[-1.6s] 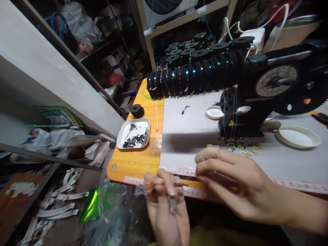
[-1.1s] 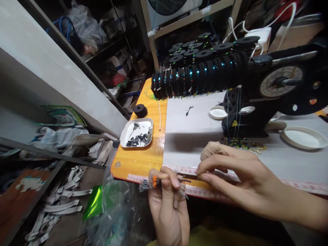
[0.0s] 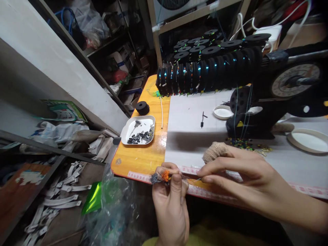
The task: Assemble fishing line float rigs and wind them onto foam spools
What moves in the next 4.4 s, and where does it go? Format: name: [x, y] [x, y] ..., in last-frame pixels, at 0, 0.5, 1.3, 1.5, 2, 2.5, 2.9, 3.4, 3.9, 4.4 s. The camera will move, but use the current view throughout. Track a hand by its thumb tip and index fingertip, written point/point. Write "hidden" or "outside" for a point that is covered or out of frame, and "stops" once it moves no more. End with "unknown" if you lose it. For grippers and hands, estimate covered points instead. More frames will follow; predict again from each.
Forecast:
bunch of orange stopper beads on wires: [167, 176] [175, 190] [135, 158] stops
bunch of grey stopper beads on wires: [156, 179] [162, 196] [111, 159] [104, 170] [190, 173] [170, 179] [166, 178] [169, 186] [123, 133] [133, 142]
left hand: [175, 172]/[176, 176] [183, 179]/[184, 184] [119, 154]/[122, 151] [116, 161]/[121, 156] [199, 175]/[193, 173] [181, 177]/[188, 185] [175, 177]/[184, 185] [184, 181]/[188, 184] [130, 131]/[135, 131] [145, 130]/[142, 131]
right hand: [206, 175]/[201, 179] [211, 177]/[202, 180] [207, 170]/[203, 174] [207, 171]/[200, 174] [206, 172]/[198, 174] [208, 173]/[201, 177] [206, 175]/[198, 178] [208, 184]/[200, 185] [211, 182]/[204, 181] [212, 172]/[203, 177]

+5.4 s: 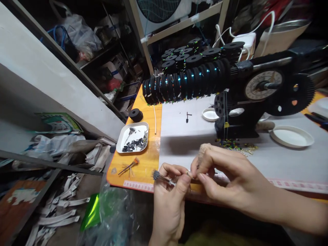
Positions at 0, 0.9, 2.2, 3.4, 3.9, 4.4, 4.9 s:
bunch of grey stopper beads on wires: [157, 176] [156, 183] [162, 210] [160, 177] [161, 178] [174, 187] [110, 195]
left hand: [187, 172]/[177, 177] [187, 175]/[177, 175] [170, 193]/[164, 179] [174, 176]/[180, 185] [174, 175]/[180, 184] [176, 181]/[182, 185] [121, 176]/[128, 174]
right hand: [199, 173]/[203, 181] [194, 175]/[190, 178] [203, 207]/[188, 205] [194, 172]/[189, 175] [194, 175]/[187, 179] [193, 175]/[186, 177] [202, 174]/[196, 177]

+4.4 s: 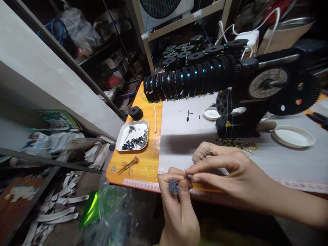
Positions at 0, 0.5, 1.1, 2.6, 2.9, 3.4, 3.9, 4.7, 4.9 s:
bunch of orange stopper beads on wires: [130, 164] [130, 164] [150, 169] [168, 177] [174, 175] [116, 184] [133, 160] stops
bunch of grey stopper beads on wires: [174, 186] [109, 194] [139, 179] [156, 187] [163, 184] [104, 191] [109, 170] [169, 176] [164, 182]
left hand: [176, 180]/[182, 184] [121, 174]/[128, 173] [149, 167]/[149, 170] [174, 176]/[179, 182] [179, 175]/[179, 173] [128, 174]/[125, 183] [122, 167]/[117, 159] [179, 176]/[183, 180] [170, 179]/[176, 188]
right hand: [194, 174]/[186, 177] [203, 173]/[197, 176] [194, 175]/[188, 179] [197, 173]/[189, 176] [196, 175]/[188, 176] [203, 169]/[201, 174] [194, 170]/[190, 175] [196, 174]/[193, 178] [195, 175]/[190, 177]

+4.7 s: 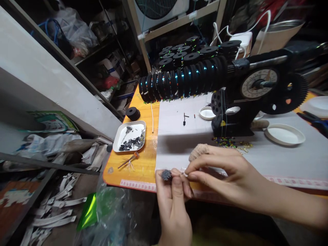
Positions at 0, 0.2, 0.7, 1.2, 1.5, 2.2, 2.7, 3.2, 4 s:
bunch of grey stopper beads on wires: [166, 176] [160, 182] [170, 182] [122, 202] [169, 175] [169, 181] [173, 178] [168, 176] [156, 219]
left hand: [175, 175]/[180, 180] [166, 179]/[173, 187] [174, 179]/[179, 188] [142, 183]/[153, 195] [177, 174]/[178, 179] [179, 179]/[183, 188] [180, 176]/[185, 185] [179, 177]/[182, 184] [169, 205]/[172, 208]
right hand: [192, 173]/[189, 177] [191, 174]/[186, 177] [192, 175]/[184, 178] [197, 170]/[195, 177] [193, 172]/[196, 176] [193, 172]/[190, 176] [193, 168]/[190, 174] [194, 173]/[188, 175] [196, 185]/[189, 184]

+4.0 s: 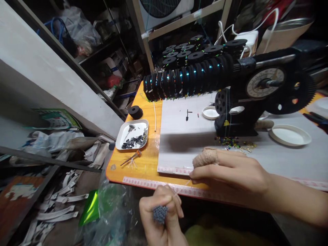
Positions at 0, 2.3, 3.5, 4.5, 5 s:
bunch of grey stopper beads on wires: [160, 214] [122, 141] [159, 167] [159, 172] [165, 170]
thin dark sinker holder pin: hidden hidden [187, 176] [190, 144] [192, 128]
left hand: [172, 201]/[175, 204] [135, 142]/[135, 142] [180, 174]/[177, 173] [179, 174]/[181, 179] unknown
right hand: [199, 183]/[192, 181] [197, 168]/[190, 174] [200, 175]/[199, 178] [204, 181]/[192, 171] [211, 142]/[191, 140]

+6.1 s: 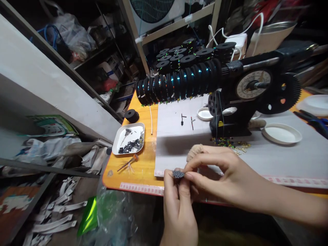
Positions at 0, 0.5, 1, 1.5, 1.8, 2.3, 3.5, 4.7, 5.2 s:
bunch of grey stopper beads on wires: [178, 175] [169, 177] [167, 179] [170, 185] [172, 187] [145, 204] [161, 180] [131, 201] [161, 191]
left hand: [186, 175]/[181, 170] [179, 178]/[180, 186] [176, 179]/[178, 189] [173, 183]/[178, 194] [173, 184]/[178, 197] [163, 194]/[165, 199] [169, 181]/[175, 192] [152, 189]/[157, 192] [184, 203]/[190, 207]
right hand: [189, 175]/[189, 182] [190, 164]/[190, 173] [192, 173]/[187, 172] [194, 186]/[184, 177] [192, 184]/[183, 178] [197, 186]/[193, 192] [195, 176]/[187, 182] [201, 170]/[198, 178] [196, 180]/[194, 181]

